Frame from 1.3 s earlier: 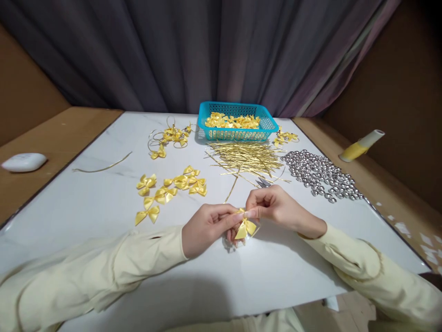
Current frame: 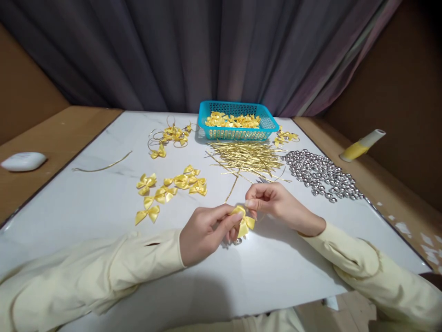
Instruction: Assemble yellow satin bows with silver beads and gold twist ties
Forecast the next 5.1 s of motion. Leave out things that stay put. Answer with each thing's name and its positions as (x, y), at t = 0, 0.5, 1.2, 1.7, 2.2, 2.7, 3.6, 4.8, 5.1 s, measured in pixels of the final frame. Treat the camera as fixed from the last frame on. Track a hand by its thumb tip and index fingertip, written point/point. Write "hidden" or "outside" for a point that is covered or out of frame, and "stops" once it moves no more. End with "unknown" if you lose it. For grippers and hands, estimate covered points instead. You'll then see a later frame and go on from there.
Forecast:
yellow satin bow: (243, 220) (243, 221) (241, 211) (244, 198) (252, 156) (252, 156) (249, 160) (256, 163) (261, 168)
silver bead on thin cord: (237, 241) (237, 241) (238, 240) (249, 219) hidden hidden (269, 212) (259, 225) (261, 226)
left hand: (241, 216)/(242, 232) (241, 217)/(241, 233) (236, 209)/(241, 216) (245, 192)/(246, 205) (252, 153)/(246, 172) (253, 148)/(255, 157) (251, 152)/(250, 160) (253, 157)/(258, 156) (256, 162)/(264, 160)
right hand: (244, 204)/(250, 211) (244, 202)/(252, 208) (247, 199)/(248, 202) (259, 185)/(256, 190) (269, 174)/(246, 191) (266, 179)/(250, 185) (268, 180)/(255, 182) (259, 181)/(236, 179) (262, 178)/(241, 175)

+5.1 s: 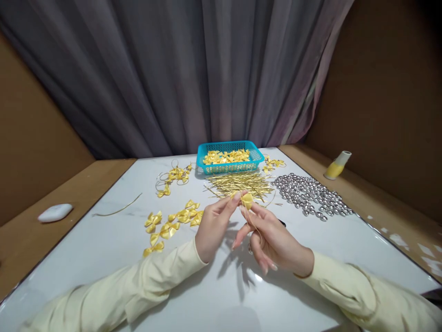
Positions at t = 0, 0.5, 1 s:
left hand: (240, 196)/(248, 192) (243, 199)/(249, 213) (246, 202)/(252, 204)
right hand: (245, 207)/(233, 206) (246, 208)/(233, 207) (247, 211)/(239, 215)

